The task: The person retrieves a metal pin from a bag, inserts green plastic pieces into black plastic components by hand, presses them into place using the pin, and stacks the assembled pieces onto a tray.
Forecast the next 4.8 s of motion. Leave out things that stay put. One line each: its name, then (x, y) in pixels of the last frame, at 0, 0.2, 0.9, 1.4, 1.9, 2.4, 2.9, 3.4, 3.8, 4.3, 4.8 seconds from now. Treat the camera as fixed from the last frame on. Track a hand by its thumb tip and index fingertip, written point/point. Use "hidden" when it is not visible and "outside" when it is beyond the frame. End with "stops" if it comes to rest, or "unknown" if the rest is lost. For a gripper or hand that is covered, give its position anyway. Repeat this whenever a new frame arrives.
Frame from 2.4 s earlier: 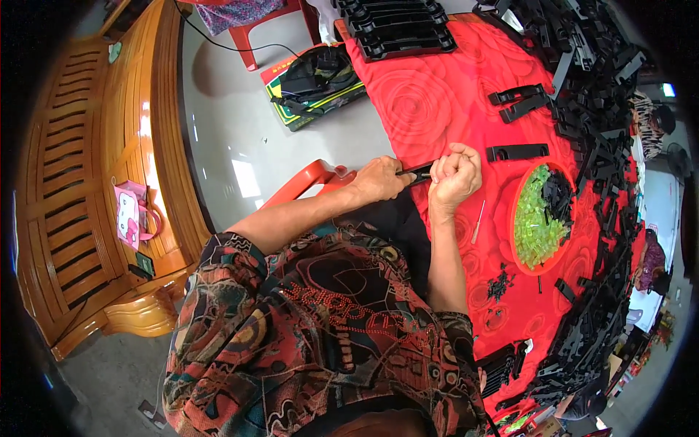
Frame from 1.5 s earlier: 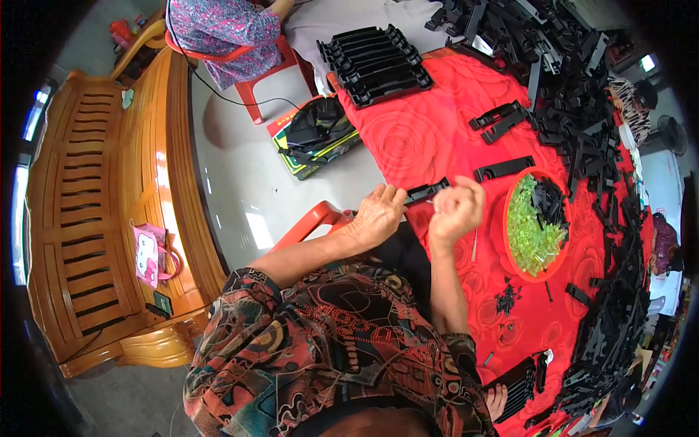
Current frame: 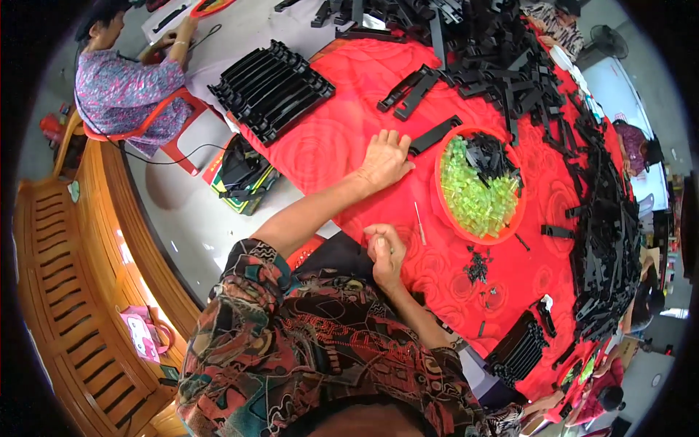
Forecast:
long black plastic component: (433, 135) (424, 137) (378, 174) (376, 174) (367, 187) (366, 202) (367, 205) (369, 203) stops
small green plastic vial: hidden hidden hidden hidden hidden (420, 206) (367, 211) (368, 211) hidden hidden hidden
metal pin tool: hidden (397, 257) (456, 264) (461, 259) (453, 236) (443, 212) (392, 207) (389, 205) (383, 216) stops
left hand: (409, 159)/(401, 141) (397, 154)/(392, 142) (350, 197)/(337, 176) (344, 200)/(344, 179) (343, 213)/(341, 193) (343, 231)/(341, 210) (345, 236)/(342, 213) (353, 232)/(362, 214) stops
right hand: (380, 232)/(369, 228) (388, 248)/(377, 239) (468, 253)/(468, 244) (450, 239)/(453, 234) (475, 208)/(476, 201) (426, 201)/(429, 194) (376, 201)/(379, 202) (378, 203)/(384, 203) (378, 213)/(377, 203) (381, 217)/(378, 205) (374, 214)/(374, 206)

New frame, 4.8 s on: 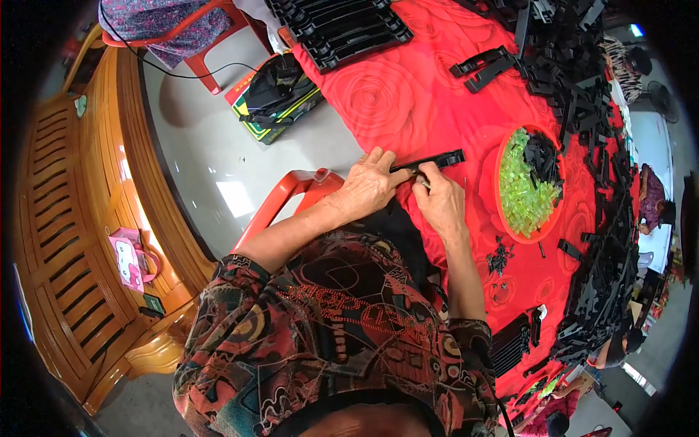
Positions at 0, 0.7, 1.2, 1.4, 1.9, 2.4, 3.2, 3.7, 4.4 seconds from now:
long black plastic component: (423, 165) (419, 167) (420, 167) (423, 168) (413, 168) (412, 169) (417, 126) (407, 134) (407, 134)
metal pin tool: (424, 180) hidden hidden hidden hidden hidden hidden hidden (462, 248)
left hand: (393, 186)/(408, 173) (395, 184)/(415, 172) (395, 187)/(409, 176) (395, 186)/(409, 176) (396, 186)/(405, 176) (391, 187)/(399, 177) (386, 146)/(397, 125) (397, 215)/(405, 209) (420, 220)/(424, 212)
right hand: (421, 178)/(422, 169) (468, 156)/(448, 144) (460, 158)/(442, 151) (481, 162)/(464, 152) (449, 154)/(431, 149) (439, 159)/(420, 153) (473, 244)/(476, 239) (491, 243)/(495, 241) (466, 238)/(471, 239)

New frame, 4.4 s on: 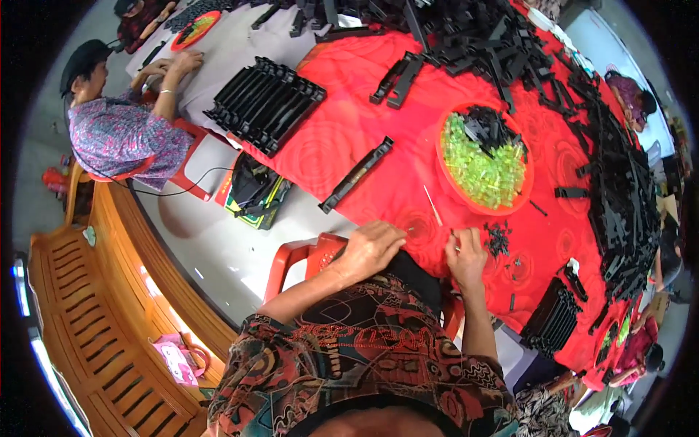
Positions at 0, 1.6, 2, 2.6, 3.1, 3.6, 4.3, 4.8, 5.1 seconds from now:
small black plastic clip: hidden hidden (399, 212) (394, 207) (391, 210) (401, 185) (393, 191) (392, 193) (384, 189)
metal pin tool: (457, 248) hidden hidden (426, 202) (423, 205) (434, 185) (426, 190) (418, 183) (412, 179)
left hand: (399, 241)/(399, 233) (360, 202)/(353, 187) (394, 200)/(396, 219) (377, 207)/(387, 217) (378, 217)/(376, 217) (367, 214)/(365, 201) (356, 211)/(354, 197) (357, 205)/(365, 181) (352, 205)/(361, 177)
right hand: (456, 238)/(461, 236) (479, 126)/(482, 120) (414, 218)/(410, 212) (404, 207)/(407, 202) (401, 205)/(405, 201) (411, 182)/(418, 184) (403, 186)/(409, 189) (402, 188)/(408, 190) (401, 183)/(406, 184)

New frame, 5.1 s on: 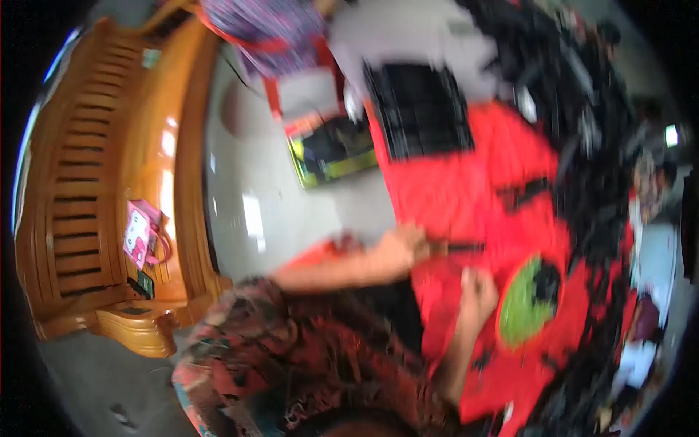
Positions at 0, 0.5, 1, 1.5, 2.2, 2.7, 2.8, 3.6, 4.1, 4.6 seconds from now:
long black plastic component: (446, 248) (445, 252) (443, 252) (443, 253) (443, 253) (422, 258) (422, 261) (428, 266) (429, 266) (435, 268)
small black plastic clip: (450, 267) (446, 255) (442, 254) (440, 255) hidden hidden hidden hidden hidden hidden
metal pin tool: (477, 280) (475, 270) (474, 263) (468, 263) hidden hidden hidden hidden hidden hidden
left hand: (418, 259)/(447, 247) (413, 260)/(418, 252) (415, 256)/(418, 252) (414, 260)/(419, 253) (429, 254)/(423, 235) (401, 264)/(388, 258) (406, 269)/(391, 266) (412, 276)/(406, 268) (413, 272)/(401, 267) (419, 275)/(406, 267)
right hand: (466, 274)/(469, 278) (459, 256)/(461, 259) (453, 254)/(455, 257) (451, 253)/(455, 259) (443, 254)/(452, 258) (417, 262)/(428, 262) (418, 263)/(428, 264) (422, 274)/(430, 278) (425, 270)/(433, 273) (431, 273)/(438, 279)

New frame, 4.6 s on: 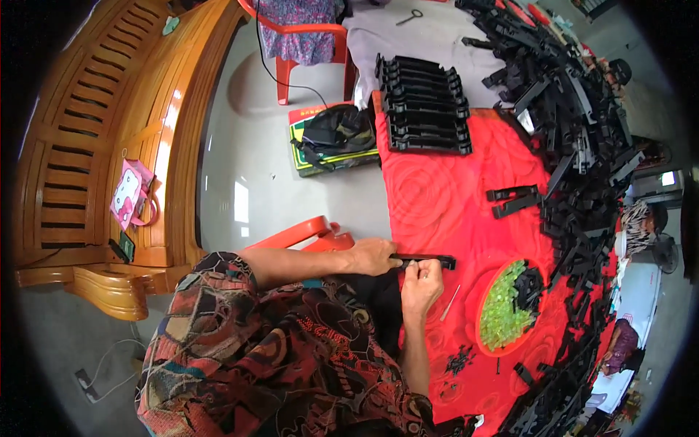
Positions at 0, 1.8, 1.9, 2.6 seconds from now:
long black plastic component: (417, 259) (403, 260) (403, 260) (409, 259)
left hand: (401, 265)/(388, 257) (390, 263)/(374, 267) (390, 262)/(374, 265) (396, 260)/(372, 271)
right hand: (413, 264)/(420, 270) (451, 251)/(446, 238) stops

